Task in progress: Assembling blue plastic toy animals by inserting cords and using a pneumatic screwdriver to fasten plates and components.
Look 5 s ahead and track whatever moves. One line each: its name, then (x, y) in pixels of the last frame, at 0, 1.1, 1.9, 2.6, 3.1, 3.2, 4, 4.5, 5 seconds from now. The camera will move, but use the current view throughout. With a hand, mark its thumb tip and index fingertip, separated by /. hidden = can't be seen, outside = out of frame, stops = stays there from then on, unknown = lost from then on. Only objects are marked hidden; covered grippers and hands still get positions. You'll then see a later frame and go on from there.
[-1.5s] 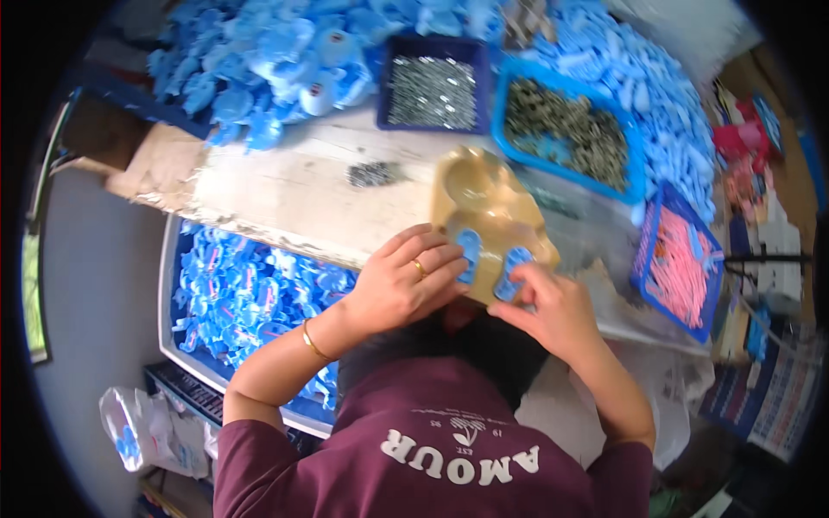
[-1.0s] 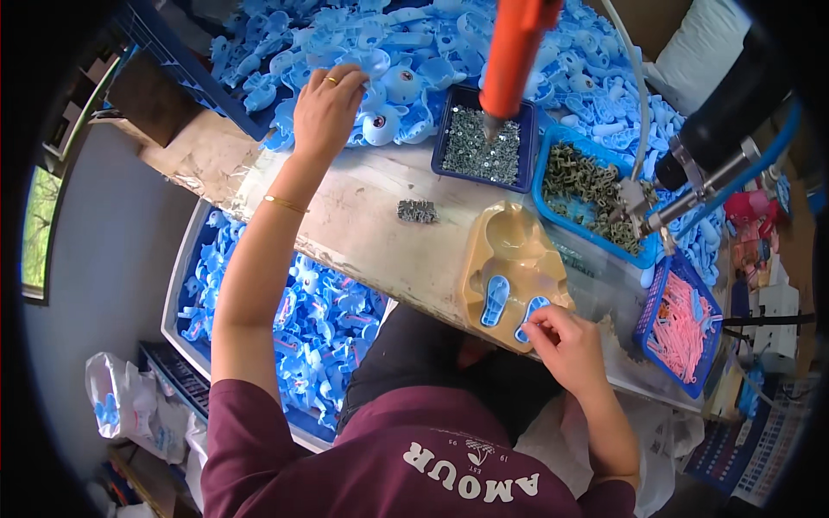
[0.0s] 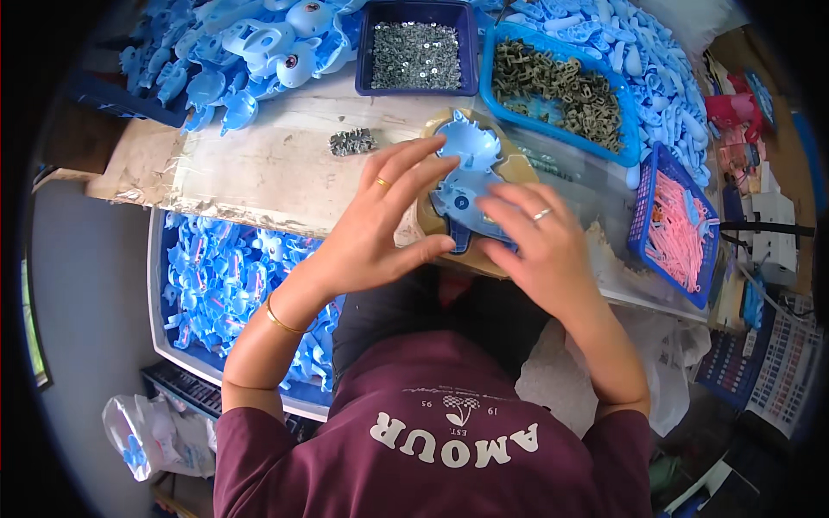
small dark olive clip: hidden hidden (547, 192) (525, 214) (511, 204) (508, 203) (529, 208) (519, 212) (518, 218)
pink plastic rod with eyelet: hidden hidden hidden hidden hidden hidden (576, 219) (526, 213) (516, 222)
left hand: (447, 240)/(454, 158) (486, 240)/(504, 186) (512, 202)/(513, 173) (495, 202)/(497, 195) (482, 186)/(485, 186) (480, 184)/(484, 185) (504, 187)/(501, 190) (502, 195)/(493, 196) (496, 199)/(495, 205)
right hand: (496, 245)/(489, 203) (542, 193)/(546, 163) (532, 199)/(527, 188) (653, 235)/(655, 229) (646, 231)/(651, 226) (647, 232)/(651, 227) (589, 231)/(581, 207) (527, 228)/(532, 208) (524, 231)/(529, 218)

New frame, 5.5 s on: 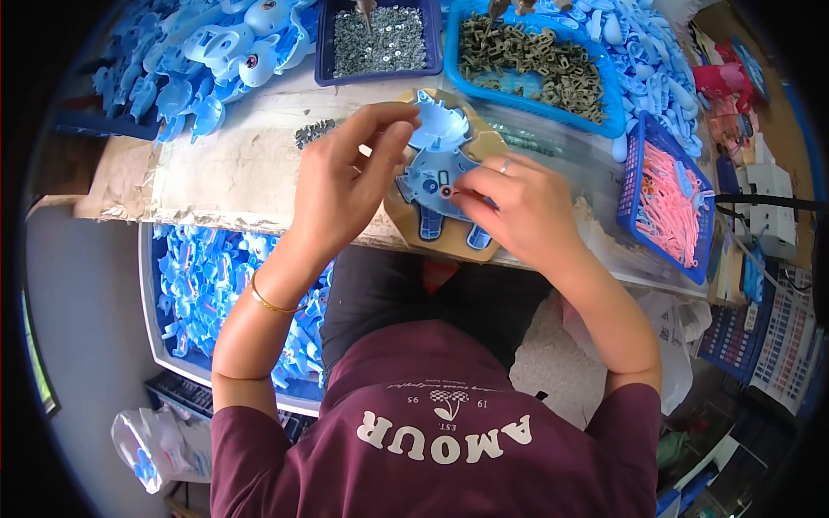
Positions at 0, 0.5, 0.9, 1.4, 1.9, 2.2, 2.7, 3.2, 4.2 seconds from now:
small dark olive clip: (443, 180) (429, 174) stops
orange electric screwdriver: (367, 8) (367, 8) (357, 5) (344, 2) outside outside outside (574, 16) (590, 79)
left hand: (404, 133)/(414, 123) (402, 162)/(408, 148) (425, 226)/(438, 193) (427, 222)/(435, 191) (381, 143)/(384, 130) (393, 53)/(381, 52) (395, 56)/(391, 51) (469, 173)/(463, 154) (473, 225)/(479, 194)
right hand: (461, 198)/(466, 190) (447, 193)/(455, 189) (469, 196)/(455, 177) (489, 194)/(491, 182) outside outside (479, 1)/outside (445, 23)/outside (507, 117)/(503, 83)

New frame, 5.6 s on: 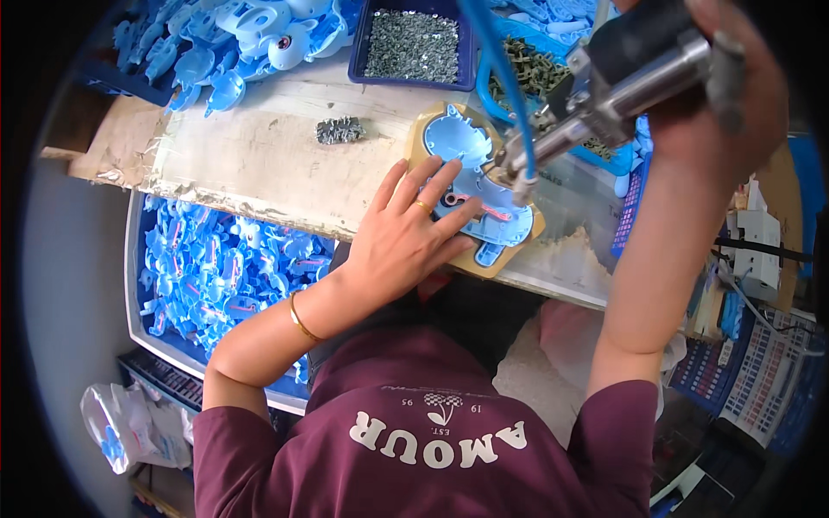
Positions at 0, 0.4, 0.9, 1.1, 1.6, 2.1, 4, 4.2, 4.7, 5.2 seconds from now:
small blue toy leg: (488, 254) (488, 254) (488, 254) (422, 316) hidden hidden hidden hidden hidden hidden
blue toy animal shell: (474, 185) (474, 185) (476, 185) (442, 226) hidden hidden hidden hidden hidden hidden
pink plastic rod with eyelet: (488, 210) (488, 210) (488, 210) (443, 245) hidden hidden hidden hidden hidden hidden
black and silver pneumatic screwdriver: (628, 84) (563, 121) (677, 89) (660, 80) stops
small blue toy leg: hidden hidden hidden hidden (628, 133) (483, 195) (446, 235) stops
small blue toy leg: hidden hidden hidden hidden hidden (649, 131) (497, 241) (494, 246) (488, 254) (488, 254)
blue toy animal shell: hidden hidden hidden hidden hidden hidden (224, 67) (365, 156) (470, 183) (476, 179)
left hand: (463, 243)/(474, 206) (464, 242)/(472, 206) (447, 237)/(451, 223) (356, 276)/(356, 261) (351, 263)/(377, 202) (454, 242)/(497, 220) (214, 94)/(200, 81) (361, 214)/(338, 173) (441, 245)/(442, 171) (483, 240)/(500, 185)

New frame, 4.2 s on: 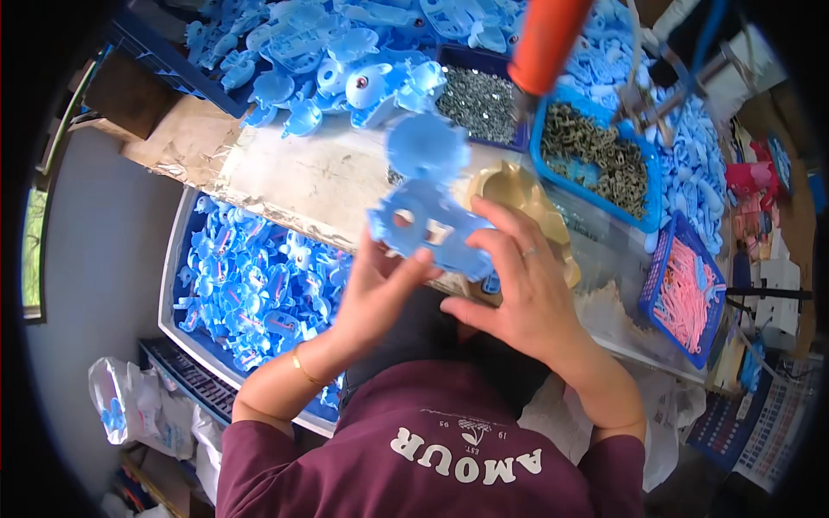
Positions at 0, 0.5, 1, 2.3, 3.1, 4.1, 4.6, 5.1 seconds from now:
blue toy animal shell: (427, 201) (515, 234) (518, 230) (511, 227) stops
small dark olive clip: hidden hidden hidden (634, 204) (545, 257) (540, 257) (527, 249) (496, 237)
pink plastic rod with eyelet: hidden hidden hidden hidden hidden (554, 268) (534, 261) (502, 249)
left hand: (423, 251)/(403, 212) (488, 286)/(497, 221) (524, 286)/(542, 237) (532, 284)/(552, 239) (542, 261)/(547, 247) (540, 243)/(535, 249) (514, 229)/(517, 231) (485, 233)/(492, 217)
right hand: (461, 288)/(476, 240) (535, 292)/(543, 239) (544, 295)/(560, 248) (635, 198)/(631, 198) (679, 308)/(680, 303) (558, 282)/(570, 275) (536, 269)/(541, 258) (510, 256)/(515, 251)

